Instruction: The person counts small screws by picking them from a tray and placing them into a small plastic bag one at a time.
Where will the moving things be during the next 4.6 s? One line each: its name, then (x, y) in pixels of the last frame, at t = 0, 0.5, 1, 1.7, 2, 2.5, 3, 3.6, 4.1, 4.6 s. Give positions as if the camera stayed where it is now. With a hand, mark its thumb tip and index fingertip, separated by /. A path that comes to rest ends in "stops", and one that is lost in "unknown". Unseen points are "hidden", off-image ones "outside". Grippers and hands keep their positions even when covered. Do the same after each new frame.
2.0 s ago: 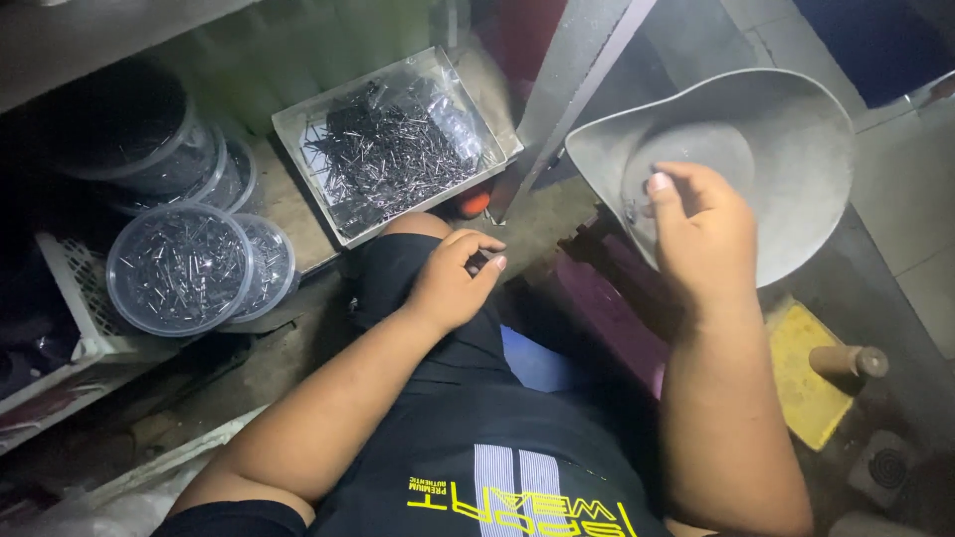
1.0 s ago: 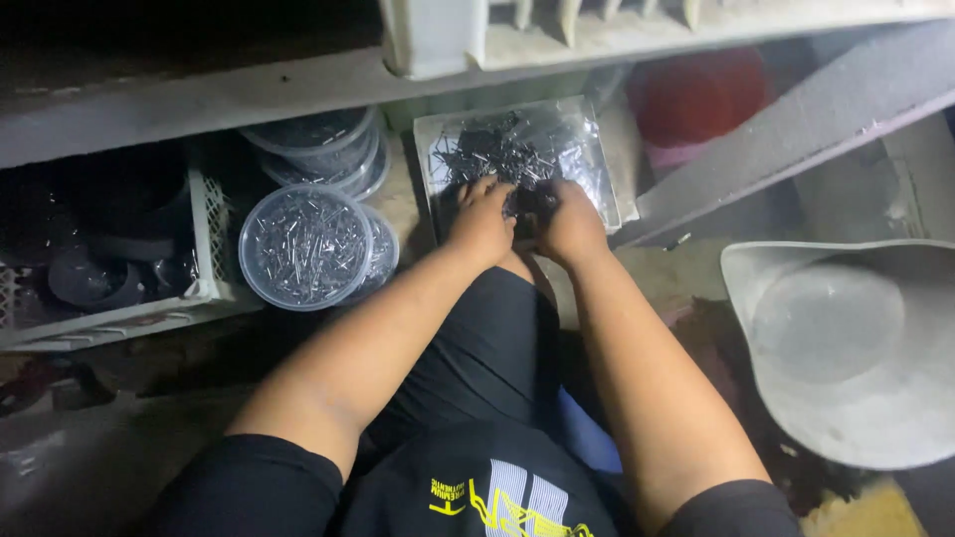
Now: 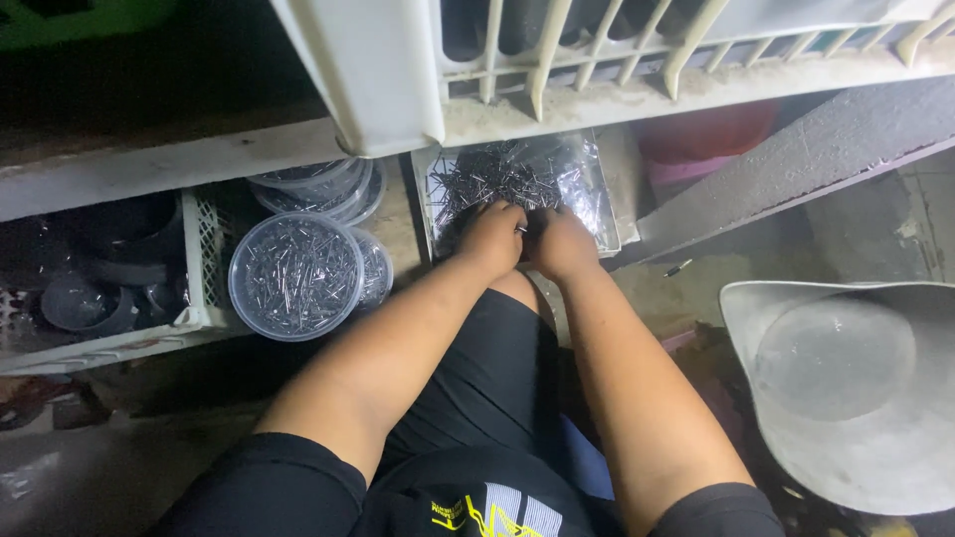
bunch of small metal nails: hidden hidden hidden hidden (529, 204) (528, 191) (531, 175) (550, 154) (548, 177) (625, 185)
left hand: (518, 234)/(520, 227) (508, 233)/(509, 212) (502, 226)/(505, 208) (505, 205)/(496, 195) (503, 200)/(493, 193) (498, 179)/(485, 176) (506, 162)/(493, 161) (522, 154)/(510, 155) (522, 166)/(527, 167) (607, 180)/(616, 172)
right hand: (520, 250)/(537, 217) (541, 238)/(539, 222) (549, 234)/(559, 219) (559, 220)/(560, 205) (560, 214)/(565, 201) (546, 198)/(558, 188) (560, 169)/(574, 161) (578, 151)/(593, 142) (564, 180)/(572, 165) (646, 201)/(667, 183)

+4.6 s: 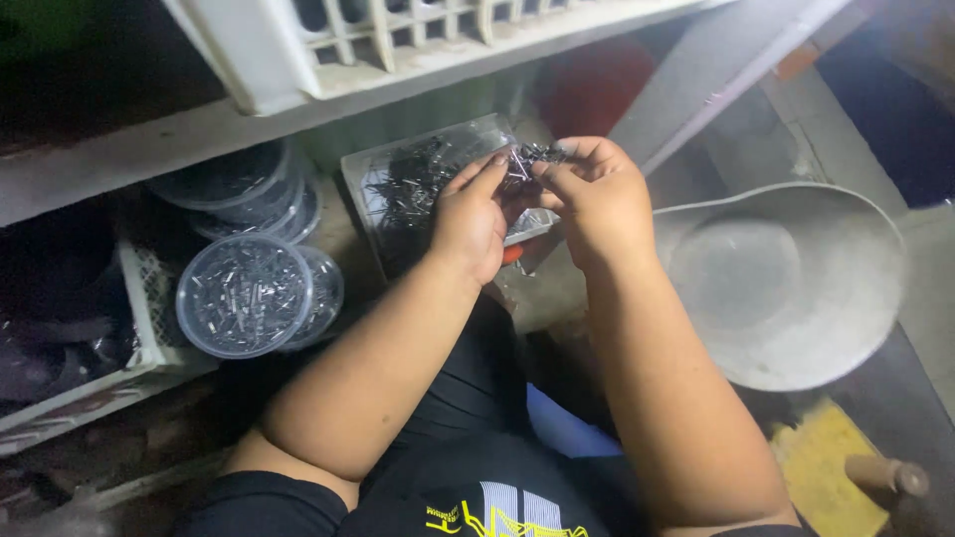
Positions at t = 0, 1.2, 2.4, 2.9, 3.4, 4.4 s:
bunch of small metal nails: (527, 161) (739, 313) (706, 323) stops
left hand: (507, 157)/(514, 150) (729, 318)/(731, 319) (535, 241)/(542, 229) (458, 239)/(456, 213) (454, 232)/(449, 206) (456, 246)/(457, 215)
right hand: (543, 169)/(558, 152) (752, 329)/(749, 305) (555, 217)/(555, 198) (476, 236)/(472, 206) (459, 239)/(462, 205) (478, 247)/(470, 217)

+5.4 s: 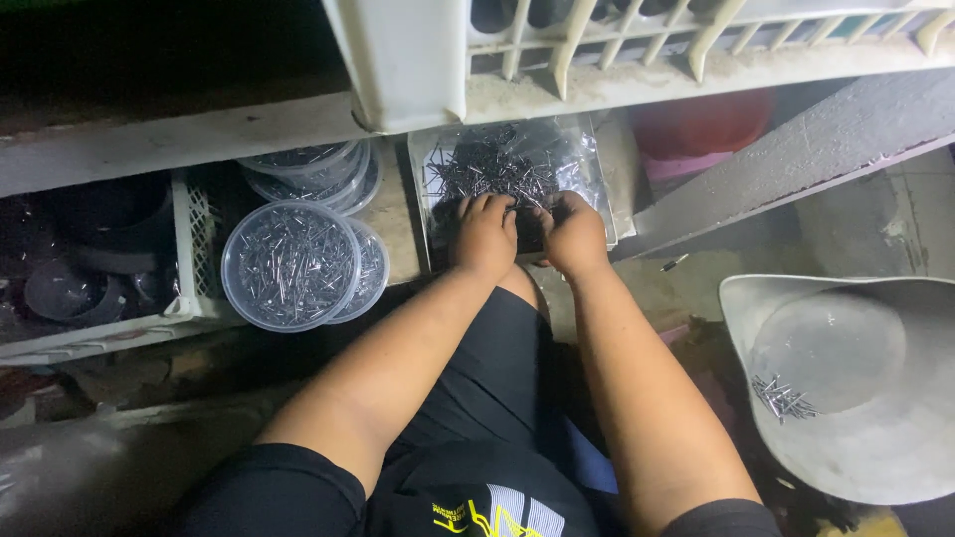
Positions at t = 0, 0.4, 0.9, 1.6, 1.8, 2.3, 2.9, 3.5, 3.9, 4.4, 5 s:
bunch of small metal nails: hidden (525, 191) (536, 184) (795, 308) (868, 365) (870, 439) (826, 428) stops
left hand: (511, 211)/(511, 201) (506, 202)/(509, 189) (504, 167)/(527, 163) (750, 262)/(778, 273) (832, 305)/(861, 316) outside/(893, 388) (799, 362)/(788, 335) (906, 392)/(904, 372) (869, 396)/(902, 378) (806, 380)/(836, 362) (807, 368)/(810, 371)
right hand: (532, 215)/(540, 206) (537, 205)/(545, 196) (537, 191)/(543, 177) (795, 324)/(812, 304) (863, 375)/(875, 356) (854, 432)/(853, 417) (864, 421)/(870, 408) (820, 420)/(835, 395) (857, 401)/(851, 391) (842, 398)/(848, 383) (871, 409)/(907, 403)

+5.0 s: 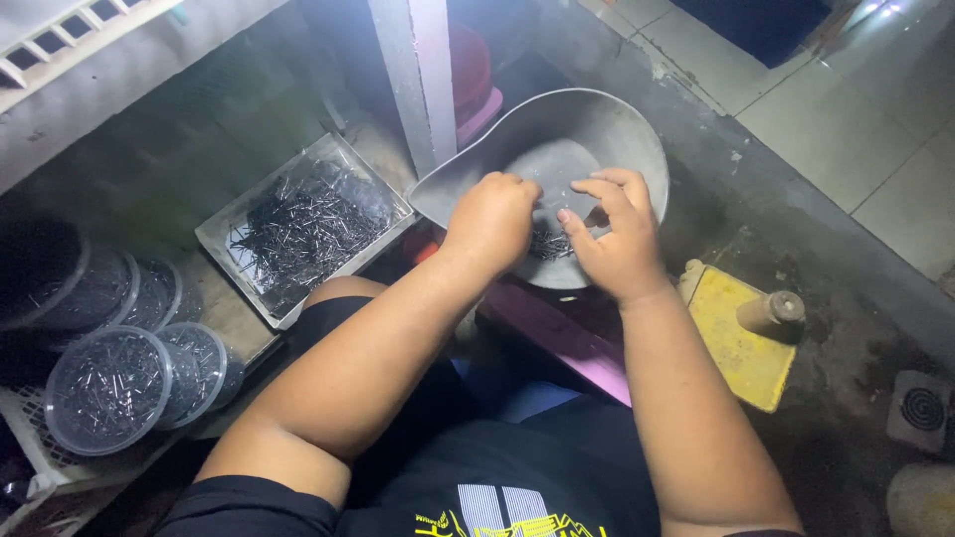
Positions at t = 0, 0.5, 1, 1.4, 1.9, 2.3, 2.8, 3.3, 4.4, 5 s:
left hand: (517, 210)/(523, 210) (516, 216)/(528, 214) (535, 220)/(527, 201) (535, 233)/(540, 200) (542, 234)/(534, 218) (532, 214)/(528, 205) (532, 211)/(529, 202) (533, 208)/(531, 196) (534, 200)/(531, 189) (536, 193)/(534, 180)
right hand: (567, 208)/(577, 188) (579, 201)/(580, 201) (577, 205)/(575, 205) (580, 201)/(578, 202) (598, 209)/(600, 196) (578, 218)/(573, 202) (548, 258)/(556, 239) (552, 237)/(559, 228) (565, 216)/(556, 204) (565, 208)/(556, 198)

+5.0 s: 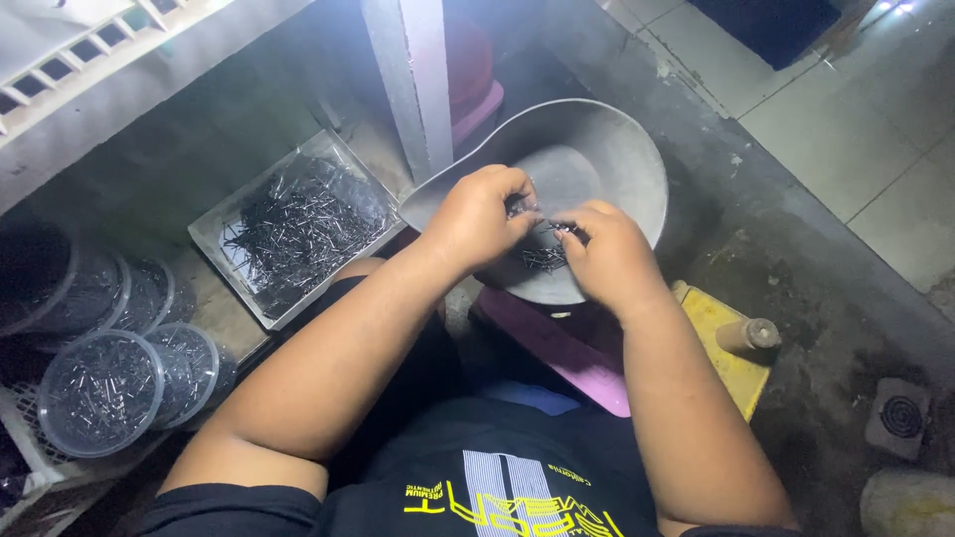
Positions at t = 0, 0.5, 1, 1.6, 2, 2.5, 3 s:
left hand: (530, 214)/(528, 201) (512, 202)/(505, 198) (526, 233)/(510, 222) (541, 237)/(526, 226) (540, 238)/(529, 224) (545, 243)/(536, 226) (560, 241)/(535, 233)
right hand: (559, 228)/(550, 216) (576, 229)/(562, 212) (610, 215)/(610, 192) (595, 212)/(577, 191) (593, 204)/(578, 171) (598, 205)/(586, 184) (612, 212)/(582, 195)

